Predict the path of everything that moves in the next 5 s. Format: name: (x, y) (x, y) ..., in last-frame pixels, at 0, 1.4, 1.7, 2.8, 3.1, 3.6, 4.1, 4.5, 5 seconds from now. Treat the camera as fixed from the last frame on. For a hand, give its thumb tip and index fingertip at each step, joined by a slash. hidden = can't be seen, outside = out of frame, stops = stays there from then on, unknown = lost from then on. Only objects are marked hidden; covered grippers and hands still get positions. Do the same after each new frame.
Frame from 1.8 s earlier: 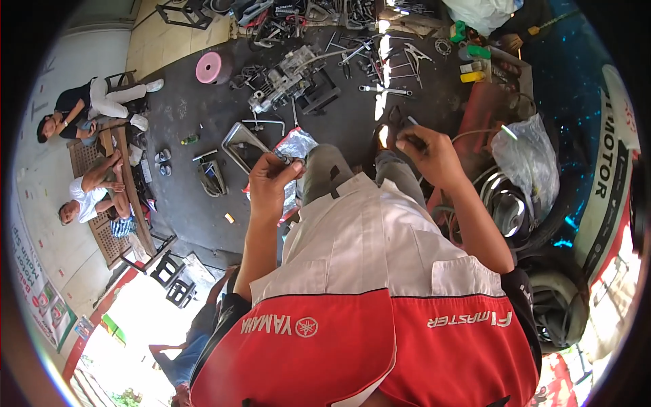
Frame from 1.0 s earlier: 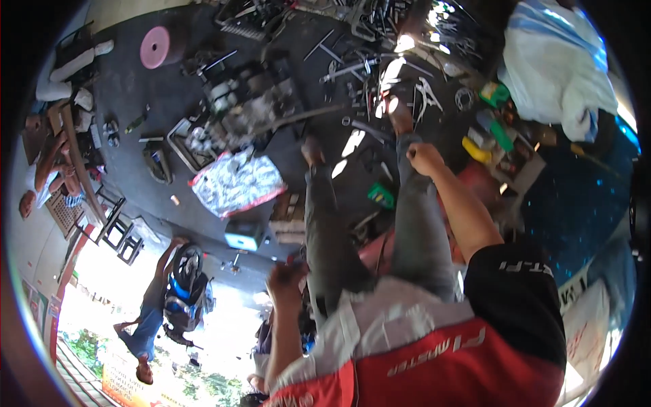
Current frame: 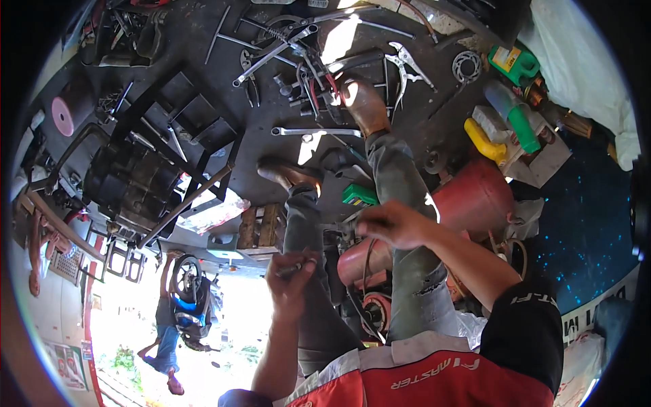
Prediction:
long-nose circlip pliers with dark handles: hidden hidden hidden (339, 107) (419, 26) hidden hidden hidden (215, 338)
small brake piston with coil spring: (302, 267) (360, 248) (361, 265) (319, 264) (328, 265) (354, 268) (312, 372) (267, 385) (260, 379)
left hand: (310, 262)/(299, 259) (360, 253)/(355, 248) (359, 268)/(354, 264) (327, 265)/(323, 260) (341, 264)/(333, 262) (362, 271)/(356, 267) (311, 372)/(306, 367) (271, 386)/(270, 384) (259, 379)/(262, 379)
right hand: (360, 232)/(359, 231) outside outside (332, 114)/(341, 103) (403, 21)/(417, 27) outside (486, 281)/(493, 279) (302, 355)/(303, 347) (220, 343)/(213, 337)

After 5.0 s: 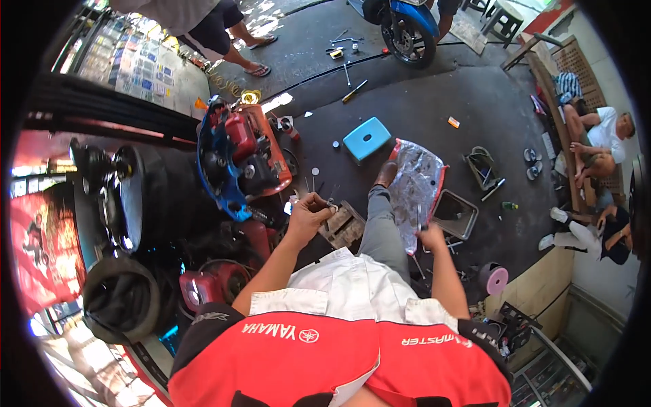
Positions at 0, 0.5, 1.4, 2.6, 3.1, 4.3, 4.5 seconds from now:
long-nose circlip pliers with dark handles: (420, 220) (401, 74) (354, 21) outside outside stops
small brake piston with coil spring: (331, 209) (328, 63) outside outside outside stops
left hand: (336, 209)/(326, 209) (335, 64)/(328, 64) outside outside outside stops
right hand: (414, 233)/(423, 230) (399, 92)/(407, 93) (358, 21)/(355, 20) outside outside outside outside

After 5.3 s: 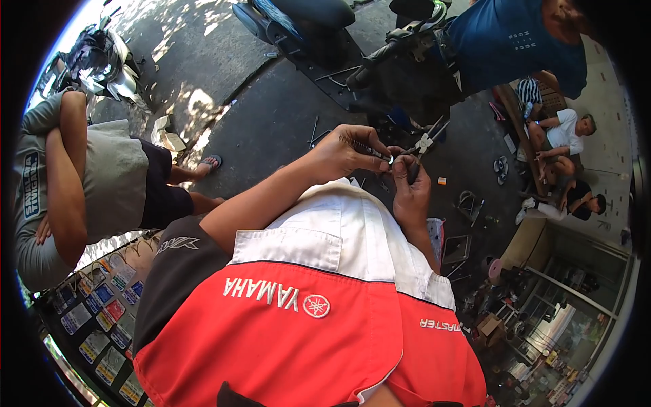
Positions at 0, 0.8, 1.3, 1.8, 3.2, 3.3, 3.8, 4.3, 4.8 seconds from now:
long-nose circlip pliers with dark handles: (423, 146) (421, 138) (428, 135) (445, 176) (459, 191) (458, 192) (457, 198) (454, 194) (457, 147)
small brake piston with coil spring: (374, 154) (390, 138) (406, 133) (394, 77) hidden hidden hidden hidden hidden
left hand: (387, 167)/(384, 158) (395, 152)/(395, 147) (406, 145)/(407, 136) (394, 75)/(394, 76) (411, 63)/(410, 64) (413, 61)/(412, 61) (408, 62)/(405, 60) (402, 62)/(405, 61) (430, 159)/(429, 155)
right hand: (396, 162)/(392, 162) (397, 154)/(394, 152) (408, 149)/(402, 151) (427, 183)/(422, 185) (444, 197)/(438, 198) (443, 199)/(437, 200) (441, 204)/(435, 205) (439, 200)/(433, 199) (441, 153)/(436, 156)

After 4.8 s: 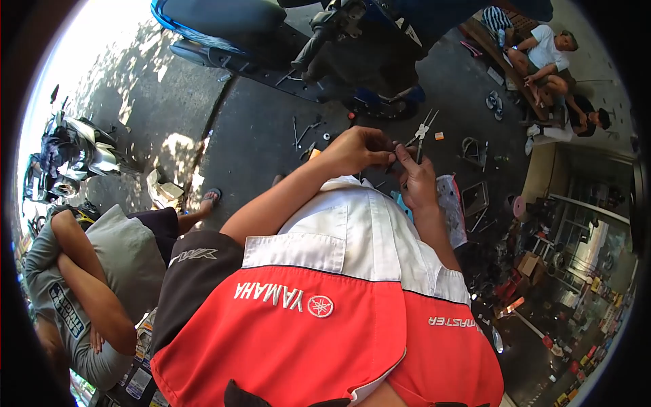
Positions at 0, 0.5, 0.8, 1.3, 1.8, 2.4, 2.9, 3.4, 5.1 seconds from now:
long-nose circlip pliers with dark handles: (421, 133) (390, 132) (401, 132) (367, 155) (327, 163) (327, 169) (330, 170) (336, 166) (358, 86)
left hand: (392, 160)/(391, 153) (358, 164)/(357, 151) (363, 174)/(364, 162) (308, 129)/(312, 126) (297, 129)/(298, 128) (305, 135)/(305, 133) (307, 136)/(306, 134) (312, 140)/(312, 133) (344, 55)/(346, 41)
right hand: (404, 147)/(401, 151) (378, 159)/(371, 156) (374, 164)/(369, 161) (370, 183)/(356, 175) (342, 192)/(328, 193) (345, 199)/(329, 201) (348, 198)/(332, 200) (355, 189)/(337, 194) (352, 100)/(346, 113)

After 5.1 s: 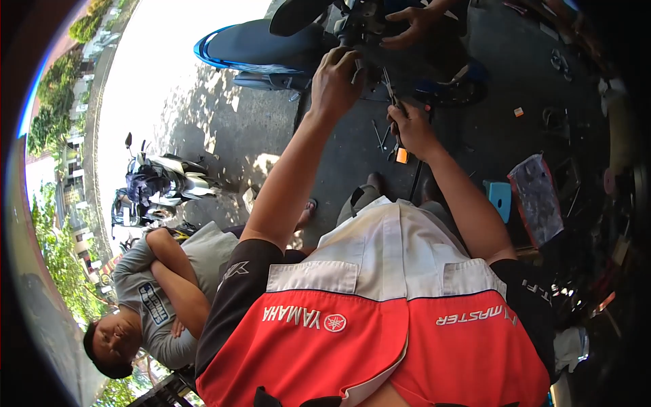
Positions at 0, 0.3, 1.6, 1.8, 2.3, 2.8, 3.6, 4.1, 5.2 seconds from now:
long-nose circlip pliers with dark handles: (392, 94) (376, 69) (369, 53) (368, 52) (371, 51) (371, 43) stops
left hand: (364, 70)/(360, 57) (357, 40)/(340, 19) (377, 29)/outside (372, 33)/(347, 5) (388, 23)/outside (378, 25)/outside (383, 23)/outside (386, 24)/outside (387, 25)/outside
right hand: (390, 109)/(389, 122) (370, 79)/(369, 92) (366, 61)/(359, 68) (365, 60)/(357, 67) (366, 57)/(359, 60) (367, 48)/(360, 51) (372, 46)/(365, 48) (372, 46)/(365, 50) (372, 46)/(363, 53)

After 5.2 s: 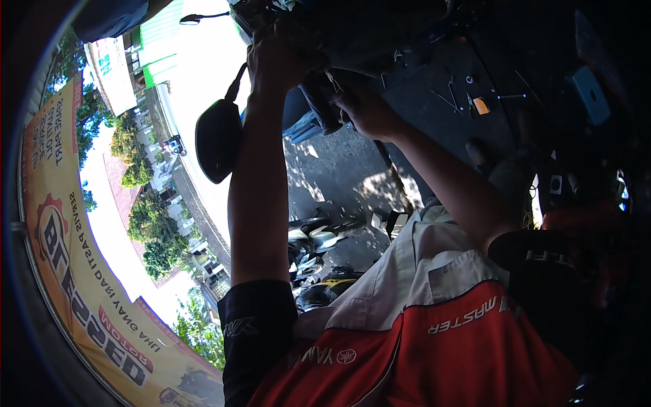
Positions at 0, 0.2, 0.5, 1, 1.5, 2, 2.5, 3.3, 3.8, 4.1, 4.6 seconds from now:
left hand: (322, 59)/(293, 25) (325, 61)/(298, 26) (325, 62)/(297, 26) (325, 62)/(298, 23) (321, 61)/(296, 24) (322, 54)/(295, 10) (321, 63)/(316, 33) (317, 60)/(316, 32) (315, 59)/(312, 38) (318, 56)/(312, 32) (323, 58)/(301, 16)
right hand: (333, 96)/(337, 104) (336, 96)/(339, 103) (338, 98)/(341, 103) (336, 98)/(337, 97) (335, 96)/(337, 99) (337, 94)/(336, 91) (337, 88)/(336, 78) (329, 96)/(329, 97) (328, 95)/(327, 96) (326, 95)/(323, 93) (332, 95)/(330, 98)

